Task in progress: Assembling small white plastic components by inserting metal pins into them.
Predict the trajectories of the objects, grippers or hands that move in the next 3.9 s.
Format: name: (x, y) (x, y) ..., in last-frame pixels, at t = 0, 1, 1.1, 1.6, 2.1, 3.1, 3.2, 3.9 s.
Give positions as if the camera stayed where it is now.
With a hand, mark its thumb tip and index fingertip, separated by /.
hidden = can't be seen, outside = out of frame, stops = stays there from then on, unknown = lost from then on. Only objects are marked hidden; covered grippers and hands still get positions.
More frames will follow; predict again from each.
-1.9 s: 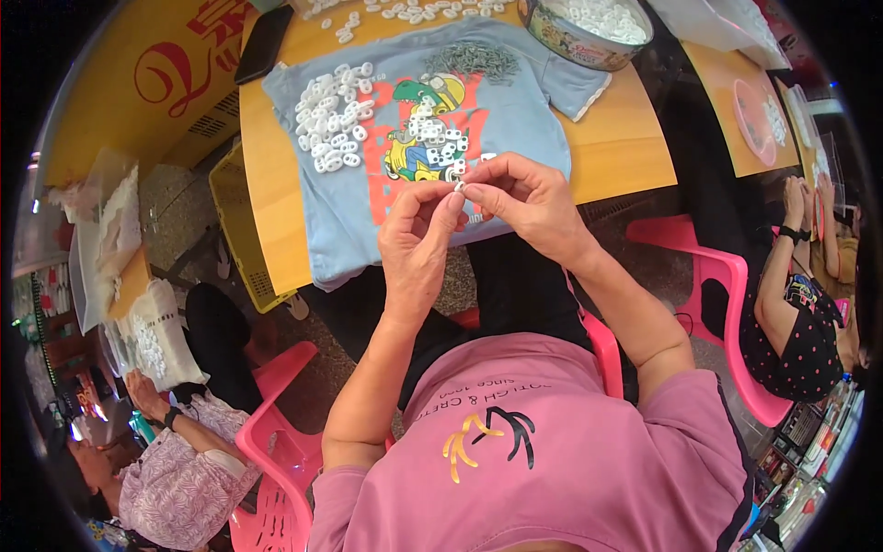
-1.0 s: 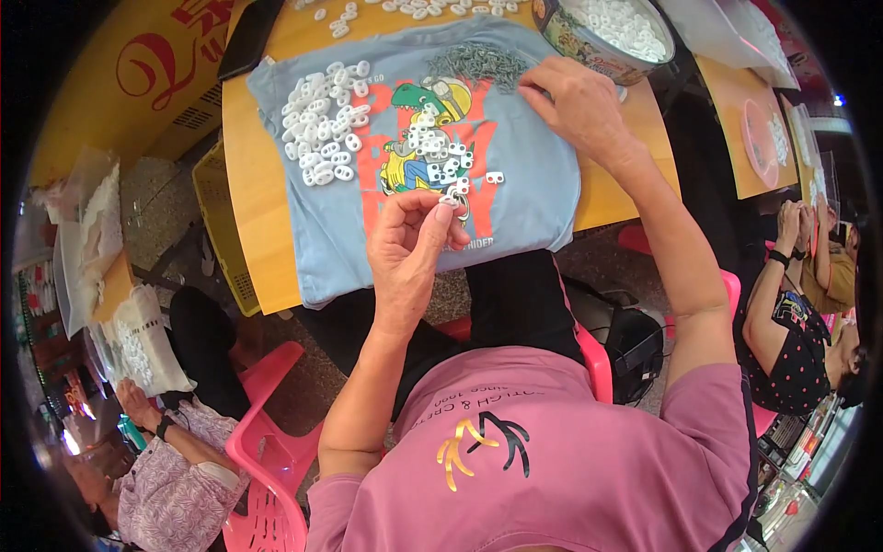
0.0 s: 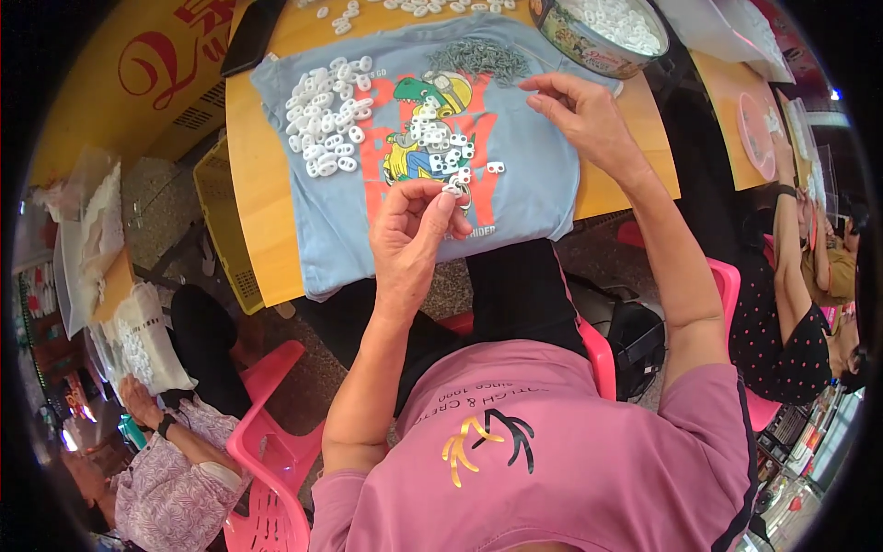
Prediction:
small white plastic insert: (453, 189) (454, 191) (454, 191) (455, 192) (439, 171) (455, 201) (454, 200) (449, 194)
left hand: (447, 198)/(447, 189) (449, 200)/(450, 189) (449, 199)/(450, 188) (449, 200)/(449, 191) (435, 176)/(438, 172) (450, 216)/(449, 206) (450, 216)/(449, 207) (454, 203)/(449, 204)
right hand: (534, 98)/(529, 88) (532, 104)/(528, 93) (534, 102)/(533, 91) (520, 114)/(523, 105) (526, 110)/(525, 105) (479, 176)/(460, 179) (476, 178)/(459, 178) (459, 184)/(460, 183)

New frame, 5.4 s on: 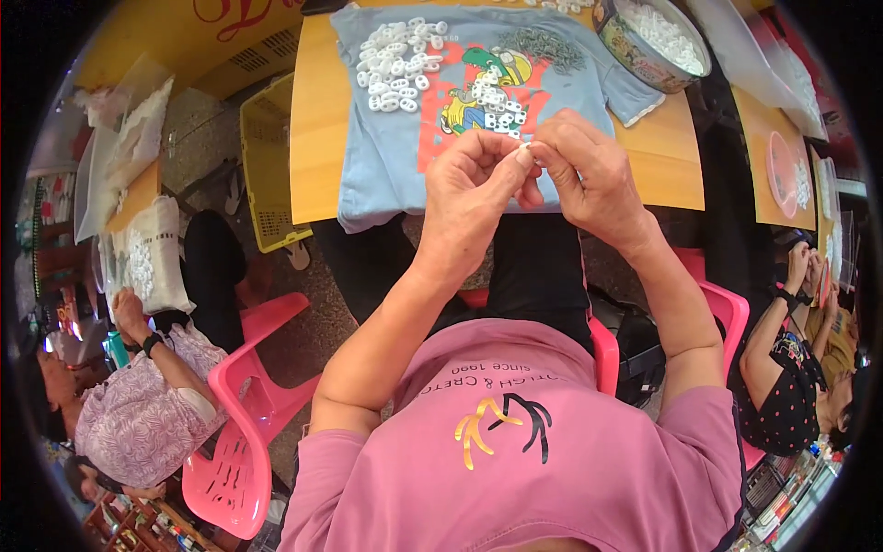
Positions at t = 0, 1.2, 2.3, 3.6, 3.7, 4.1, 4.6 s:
small white plastic insert: (526, 146) (455, 142) (437, 143) (477, 156) stops
white oval plastic housing: (421, 81) (421, 81) (458, 124) (504, 138) (507, 137) (505, 139) (488, 149)
left hand: (525, 151)/(523, 152) (453, 149)/(454, 151) (432, 150)/(435, 139) (471, 161)/(472, 156) (477, 162)/(477, 158) stops
right hand: (536, 152)/(542, 147) (477, 130)/(482, 126) (479, 124)/(467, 112) (527, 148)/(513, 125) (529, 150)/(517, 126) (523, 152)/(515, 127) (505, 165)/(501, 138)

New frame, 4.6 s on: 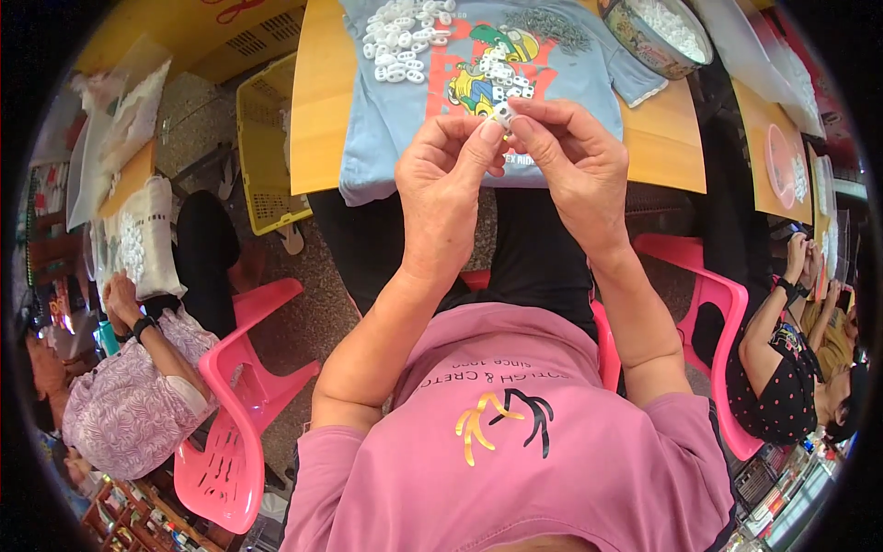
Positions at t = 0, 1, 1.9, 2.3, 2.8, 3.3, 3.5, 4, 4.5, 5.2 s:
small white plastic insert: (495, 120) (444, 148) hidden hidden hidden hidden hidden hidden hidden hidden
white oval plastic housing: (502, 113) (447, 144) hidden hidden hidden hidden hidden hidden hidden hidden
small white plastic insert: hidden hidden hidden (505, 46) (516, 74) (517, 104) (523, 102) (538, 125) (498, 104) (475, 100)
left hand: (493, 126)/(493, 127) (439, 157)/(478, 139) (281, 102)/(258, 88) (434, 94)/(430, 71) (507, 85)/(503, 74) (508, 112)/(504, 96) (508, 117)/(518, 94) (527, 133)/(533, 115) (492, 106)/(495, 100) (467, 101)/(472, 100)
right hand: (520, 129)/(515, 104) (468, 147)/(466, 84) (529, 55)/(527, 46) (515, 51)/(514, 47) (528, 82)/(512, 88) (527, 107)/(516, 112) (528, 116)/(526, 111) (548, 118)/(548, 123) (584, 67)/(584, 61) (584, 62)/(584, 55)

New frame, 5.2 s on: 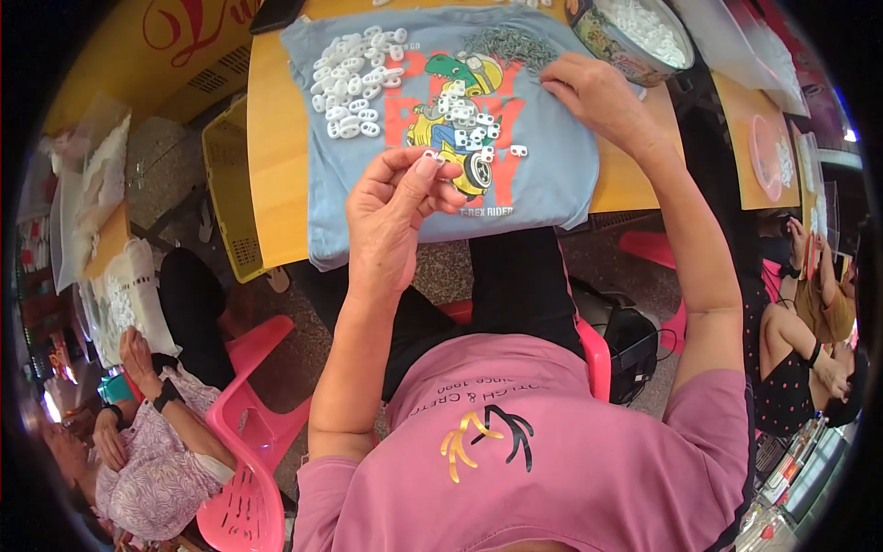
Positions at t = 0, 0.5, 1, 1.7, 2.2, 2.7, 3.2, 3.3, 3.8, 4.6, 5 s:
small white plastic insert: (435, 156) (445, 163) (450, 172) (459, 184) (458, 189) (451, 183) (454, 205) (461, 216) (464, 219) (366, 188) (357, 191)
small metal pin: hidden hidden (476, 131) (471, 175) (468, 182) (461, 179) (463, 205) hidden hidden hidden hidden
left hand: (426, 160)/(431, 154) (435, 167)/(438, 164) (448, 179)/(449, 171) (456, 195)/(452, 186) (456, 201)/(452, 191) (448, 191)/(449, 188) (447, 210)/(450, 203) (452, 221)/(453, 214) (462, 227)/(462, 221) (364, 196)/(368, 189) (350, 197)/(358, 193)
right hand: (553, 82)/(552, 73) (541, 78)/(541, 69) (499, 137)/(482, 121) (488, 160)/(468, 166) (483, 167)/(465, 171) (475, 169)/(465, 164) (483, 198)/(485, 183) (487, 211)/(489, 199) (483, 226)/(489, 217) (378, 124)/(397, 120) (375, 137)/(384, 134)

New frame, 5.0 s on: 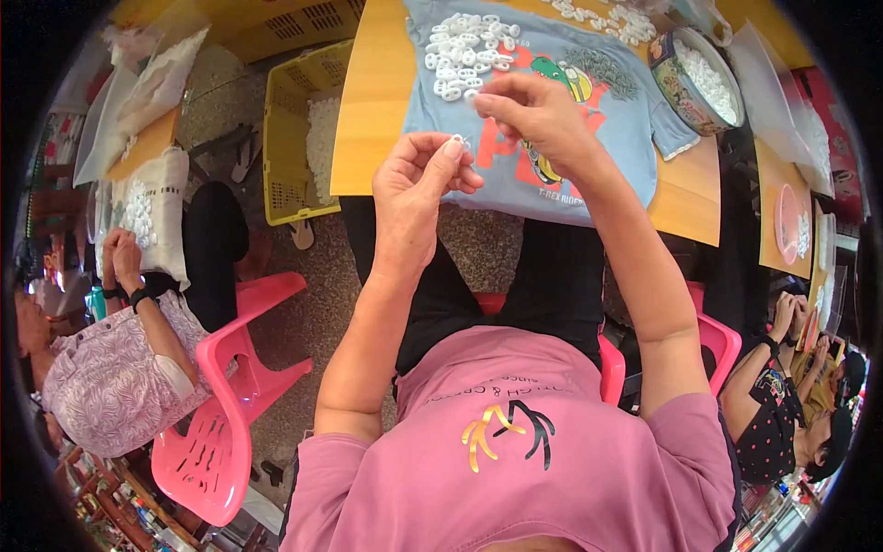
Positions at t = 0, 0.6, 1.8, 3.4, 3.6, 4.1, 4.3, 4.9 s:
small white plastic insert: (459, 141) (518, 144) (524, 159) hidden hidden hidden hidden hidden
white oval plastic housing: (472, 95) (538, 135) (528, 154) hidden hidden hidden hidden hidden
left hand: (454, 142)/(457, 143) (514, 147)/(514, 146) (514, 165)/(522, 145) (394, 113)/(376, 80) (498, 144)/(500, 113) (551, 155)/(558, 134) (546, 158)/(555, 139) (538, 158)/(547, 141)
right hand: (481, 103)/(485, 105) (555, 138)/(531, 119) (553, 153)/(538, 115) (597, 83)/(596, 78) (587, 83)/(591, 81) (605, 98)/(601, 90) (621, 89)/(620, 81) (604, 91)/(605, 87)

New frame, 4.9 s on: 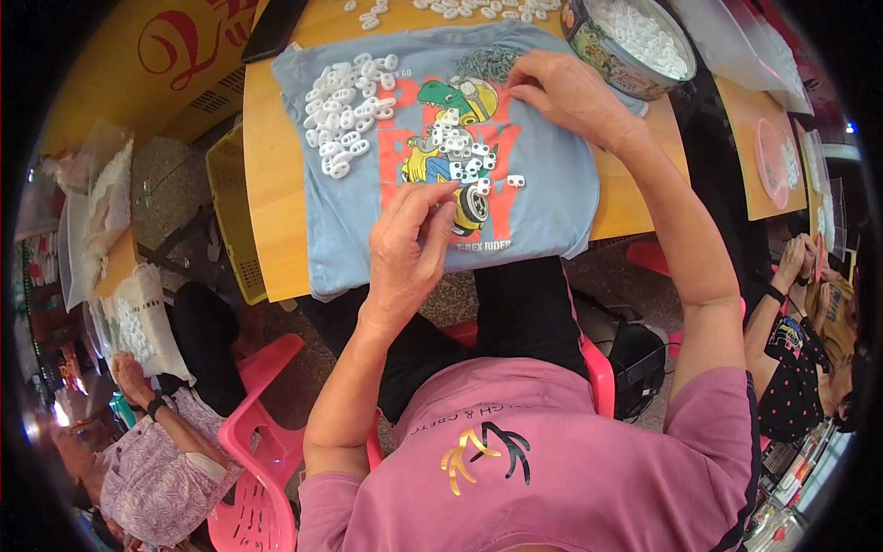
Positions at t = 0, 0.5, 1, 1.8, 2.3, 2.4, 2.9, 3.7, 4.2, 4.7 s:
small white plastic insert: hidden hidden hidden hidden (512, 193) (505, 197) (489, 191) (495, 210) (493, 217) (475, 204)
small metal pin: hidden hidden hidden (552, 116) (517, 185) (507, 188) (494, 189) (505, 203) (495, 204) (485, 205)
left hand: (450, 207)/(454, 186) (451, 208)/(456, 191) (448, 200)/(449, 186) (499, 191)/(509, 180) (500, 193)/(507, 184) (498, 197)/(507, 188) (484, 199)/(485, 189) (493, 223)/(491, 215) (495, 227)/(492, 221) (472, 212)/(472, 209)
right hand: (517, 91)/(519, 84) (491, 82)/(498, 76) (496, 81)/(499, 75) (562, 128)/(549, 114) (531, 192)/(530, 177) (522, 192)/(522, 174) (507, 196)/(502, 180) (520, 193)/(500, 195) (508, 208)/(499, 202) (500, 208)/(495, 203)

